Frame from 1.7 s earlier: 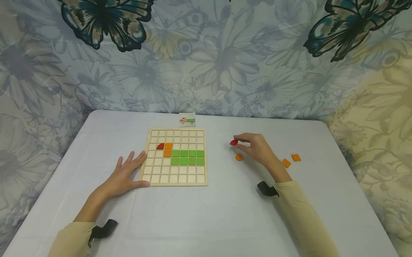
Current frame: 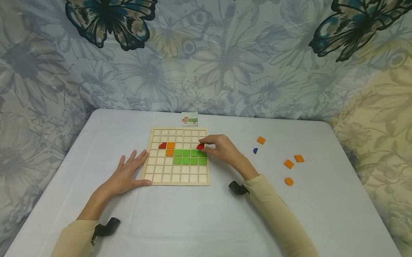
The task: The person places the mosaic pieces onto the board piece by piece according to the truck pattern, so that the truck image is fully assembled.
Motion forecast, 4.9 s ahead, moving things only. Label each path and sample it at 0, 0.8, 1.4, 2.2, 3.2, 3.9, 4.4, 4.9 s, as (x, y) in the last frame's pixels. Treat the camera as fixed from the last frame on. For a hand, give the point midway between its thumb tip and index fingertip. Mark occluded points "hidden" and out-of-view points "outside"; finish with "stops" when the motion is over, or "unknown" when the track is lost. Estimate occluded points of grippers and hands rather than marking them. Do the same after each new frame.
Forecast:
red quarter-circle tile: (200, 147) (183, 149) (170, 151) (155, 154) stops
right hand: (206, 147) (187, 150) (174, 151) (160, 152) (157, 151) (157, 152) (162, 152) (168, 156)

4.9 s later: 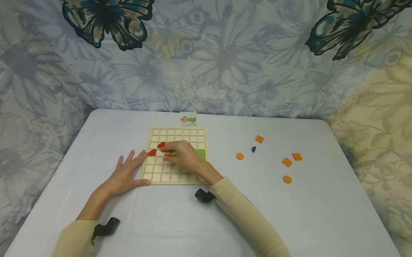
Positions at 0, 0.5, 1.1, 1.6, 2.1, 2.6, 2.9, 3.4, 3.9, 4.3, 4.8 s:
orange square tile: (259, 139) (259, 139) (259, 139) (259, 139) (259, 139) (260, 139) (259, 139) (258, 138) (247, 139) (239, 141) (229, 139)
right hand: (167, 155) (185, 149) (216, 140) (234, 135) (255, 134) (267, 137) (268, 138) (266, 137) (253, 139) (245, 141) (235, 139)

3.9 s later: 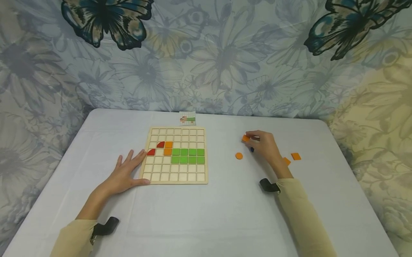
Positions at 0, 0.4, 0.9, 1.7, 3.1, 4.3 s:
orange square tile: (246, 138) (238, 140) (228, 138) (209, 141) (179, 155) (167, 159)
right hand: (252, 139) (244, 141) (234, 139) (215, 142) (183, 155) (169, 160)

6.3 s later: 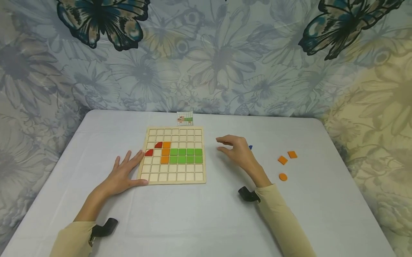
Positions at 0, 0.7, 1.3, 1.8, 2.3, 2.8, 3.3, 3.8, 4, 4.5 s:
orange square tile: (283, 160) (283, 160) (283, 160) (283, 160) (283, 159) (275, 154) (265, 151) (253, 152) (248, 151) (235, 151)
right hand: (222, 145) (254, 147) (281, 153) (290, 161) (292, 161) (284, 154) (272, 152) (260, 152) (257, 152) (243, 152)

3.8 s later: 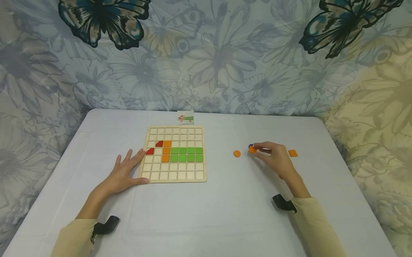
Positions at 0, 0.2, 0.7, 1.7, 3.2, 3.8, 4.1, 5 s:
orange square tile: (253, 151) (248, 149) (235, 149) (209, 149) (169, 162) (157, 159) stops
right hand: (261, 151) (257, 151) (243, 151) (215, 150) (175, 162) (161, 159) (161, 158) (166, 156)

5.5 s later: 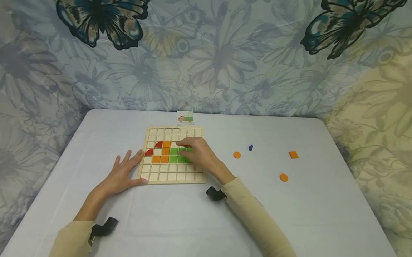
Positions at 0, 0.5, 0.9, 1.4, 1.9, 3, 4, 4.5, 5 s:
orange square tile: (294, 155) (294, 155) (294, 155) (294, 155) hidden (293, 155) (292, 153) (290, 147) (283, 148)
right hand: (183, 150) (208, 143) (224, 143) (246, 143) (269, 145) (301, 155) (301, 153) (299, 148) (293, 148)

